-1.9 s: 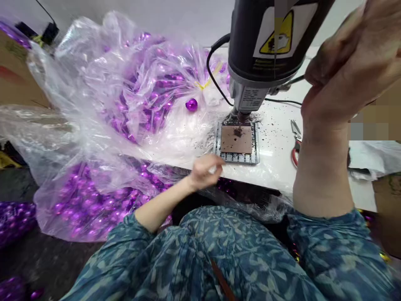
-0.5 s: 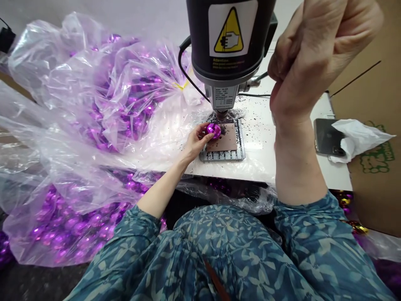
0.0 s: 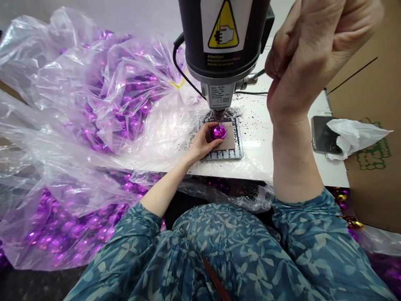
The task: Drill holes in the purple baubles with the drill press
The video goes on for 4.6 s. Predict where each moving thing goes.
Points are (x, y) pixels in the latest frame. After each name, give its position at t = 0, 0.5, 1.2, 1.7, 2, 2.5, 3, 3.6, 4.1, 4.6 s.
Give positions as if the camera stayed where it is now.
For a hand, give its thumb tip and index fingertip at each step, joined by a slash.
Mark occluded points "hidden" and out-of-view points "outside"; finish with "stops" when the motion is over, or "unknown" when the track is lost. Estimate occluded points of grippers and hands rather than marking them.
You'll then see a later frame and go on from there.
purple bauble: (219, 132) (219, 131) (219, 132) (216, 134) (225, 196) hidden hidden hidden hidden hidden
drill press feed lever: (260, 74) (256, 79) (256, 87) (256, 81) (255, 76) (258, 71) (258, 67) stops
left hand: (222, 140)/(218, 125) (224, 141)/(217, 125) (224, 141)/(217, 126) (222, 142)/(212, 129) (224, 203)/(228, 195) (212, 206)/(209, 206) (157, 104)/(153, 106) (155, 101)/(158, 95) (163, 101)/(160, 90) (163, 105)/(154, 99)

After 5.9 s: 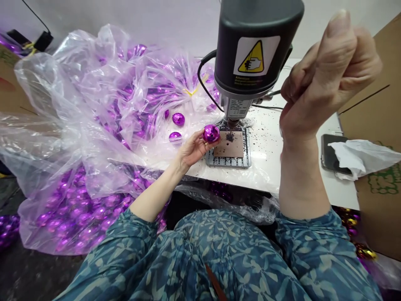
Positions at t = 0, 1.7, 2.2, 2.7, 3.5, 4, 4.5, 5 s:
purple bauble: (179, 120) (179, 120) (179, 120) (179, 120) (184, 112) (219, 137) (225, 138) (227, 139)
drill press feed lever: (276, 93) hidden hidden hidden (258, 94) (258, 98) (257, 97) (254, 99)
left hand: (204, 128)/(212, 127) (311, 238)/(312, 233) (320, 221)/(314, 220) (259, 237)/(252, 226) (178, 102)/(183, 106) (222, 138)/(218, 133) (227, 145)/(222, 132) (229, 146)/(226, 133)

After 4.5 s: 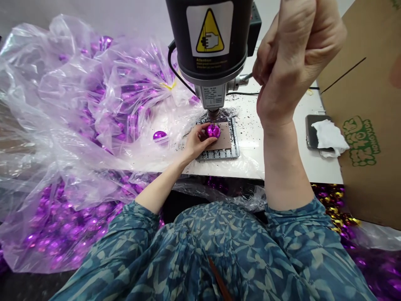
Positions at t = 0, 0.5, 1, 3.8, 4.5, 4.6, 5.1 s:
purple bauble: (160, 136) (160, 136) (160, 136) (173, 121) (208, 128) (210, 129) (216, 132)
drill press feed lever: (248, 76) (244, 79) (243, 84) hidden (244, 75) stops
left hand: (216, 138)/(210, 125) (219, 140)/(213, 126) (219, 140)/(214, 126) (167, 121)/(167, 106) (209, 132)/(204, 121) (212, 133)/(206, 122) (220, 140)/(214, 126)
right hand: outside/(281, 44) (277, 25)/(272, 83) (266, 78)/(274, 111) unknown

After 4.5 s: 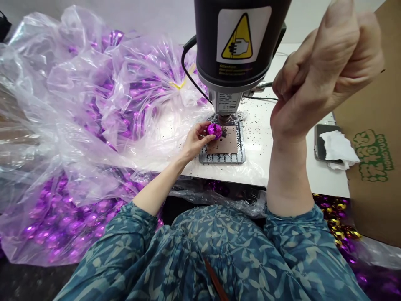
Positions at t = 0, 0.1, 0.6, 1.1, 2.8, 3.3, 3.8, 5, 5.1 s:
purple bauble: (214, 131) (217, 132) (223, 136) (222, 136) hidden hidden hidden hidden hidden
purple bauble: hidden hidden hidden hidden hidden hidden hidden (199, 130) (207, 135)
left hand: (216, 135)/(211, 124) (218, 136)/(213, 125) (226, 144)/(221, 129) (226, 144)/(221, 129) (177, 110)/(177, 106) (204, 87)/(203, 76) unknown
right hand: (340, 6)/(296, 71) (340, 7)/(297, 69) (342, 8)/(304, 69) (308, 81)/(287, 117) outside/(293, 62) outside/(305, 76) outside/(297, 78) unknown

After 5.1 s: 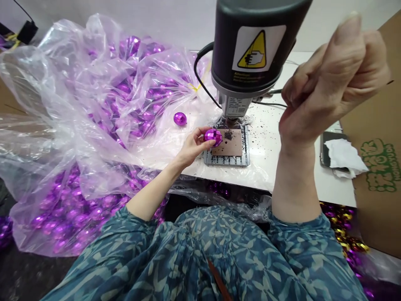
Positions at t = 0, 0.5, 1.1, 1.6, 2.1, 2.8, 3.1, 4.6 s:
purple bauble: (213, 138) (221, 137) (228, 139) (228, 139) (228, 139) (227, 177) hidden hidden
purple bauble: (180, 120) (180, 120) (180, 120) (180, 120) (180, 120) (180, 120) (180, 120) (224, 135)
drill press feed lever: (276, 92) (279, 93) (279, 93) (274, 99) (272, 104) (275, 96) hidden (279, 95)
left hand: (213, 137)/(212, 129) (225, 143)/(219, 131) (232, 147)/(226, 132) (232, 147)/(226, 133) (233, 147)/(226, 132) (231, 184)/(227, 171) (226, 205)/(230, 198) (225, 143)/(219, 130)
right hand: (354, 23)/(305, 81) (354, 33)/(290, 65) (344, 34)/(286, 60) (313, 90)/(294, 125) (288, 119)/(287, 136) (348, 18)/(314, 80) unknown

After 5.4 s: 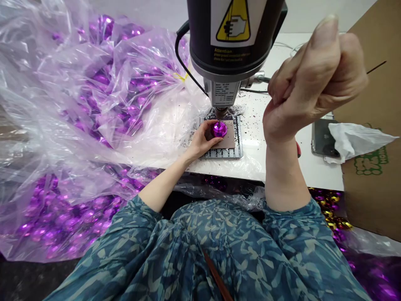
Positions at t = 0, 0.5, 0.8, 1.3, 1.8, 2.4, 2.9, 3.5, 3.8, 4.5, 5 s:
purple bauble: (220, 130) (220, 131) (220, 130) (220, 129) (220, 130) (220, 130) (223, 191) hidden hidden hidden hidden
drill press feed lever: (264, 79) (269, 71) (267, 74) (263, 81) (263, 86) (264, 80) (268, 71) (266, 66) (266, 65) (267, 67) (266, 70)
left hand: (223, 139)/(217, 122) (224, 139)/(218, 124) (224, 138)/(217, 124) (223, 138)/(217, 124) (223, 138)/(216, 124) (224, 137)/(217, 124) (219, 196)/(224, 198) (173, 116)/(181, 114) (154, 105)/(151, 94) (160, 105)/(151, 96) (186, 117)/(185, 112)
right hand: (326, 36)/(273, 85) outside/(317, 29) unknown

